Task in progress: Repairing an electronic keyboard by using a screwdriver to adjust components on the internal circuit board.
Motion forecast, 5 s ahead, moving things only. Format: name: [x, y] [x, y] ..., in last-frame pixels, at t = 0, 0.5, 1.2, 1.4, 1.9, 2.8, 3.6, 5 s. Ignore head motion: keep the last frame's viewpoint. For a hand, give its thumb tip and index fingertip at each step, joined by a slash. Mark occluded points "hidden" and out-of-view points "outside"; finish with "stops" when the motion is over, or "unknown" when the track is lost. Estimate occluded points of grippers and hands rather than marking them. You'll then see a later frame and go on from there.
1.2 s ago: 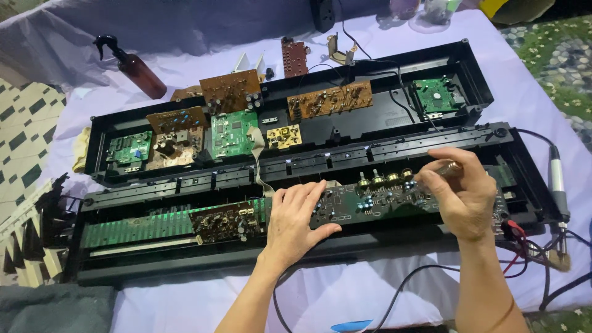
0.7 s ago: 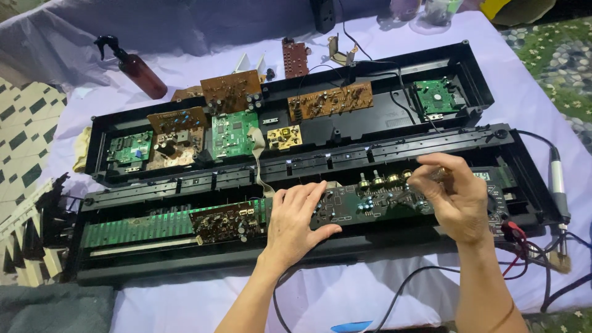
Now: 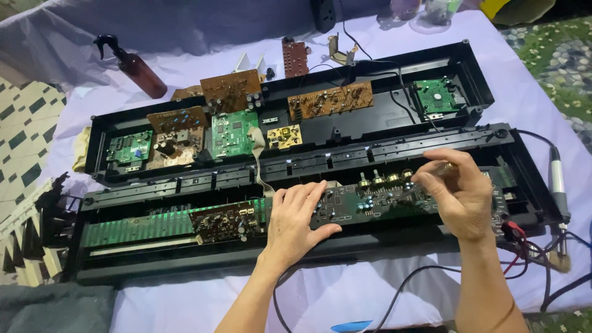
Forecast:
small screwdriver with a translucent amber handle: [437, 173] [440, 176] [422, 187] [414, 196] [431, 182] [439, 178] [431, 184] [408, 205]
right hand: [420, 174]/[427, 155] [426, 173]/[432, 158] [405, 189]/[410, 172] [398, 198]/[394, 185] [417, 179]/[423, 165] [426, 175]/[431, 161] [416, 182]/[421, 168] [384, 195]/[378, 188]

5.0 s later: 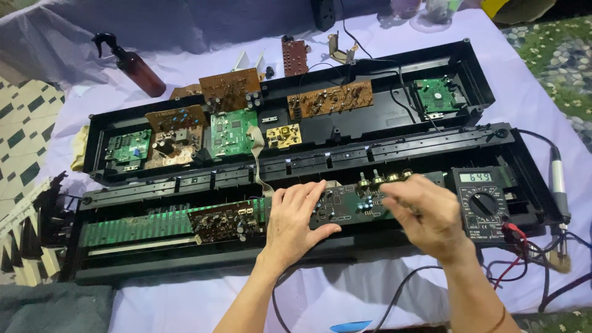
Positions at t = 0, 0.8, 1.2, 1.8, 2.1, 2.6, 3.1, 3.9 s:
small screwdriver with a translucent amber handle: [407, 206] [404, 201] [437, 183] [428, 181] [416, 193] [419, 187] [427, 182] [422, 184]
right hand: [384, 196]/[378, 189] [385, 192]/[382, 181] [423, 179]/[432, 164] [412, 179]/[422, 163] [396, 186]/[399, 175] [402, 181]/[408, 167] [413, 177]/[423, 163] [407, 178]/[410, 165]

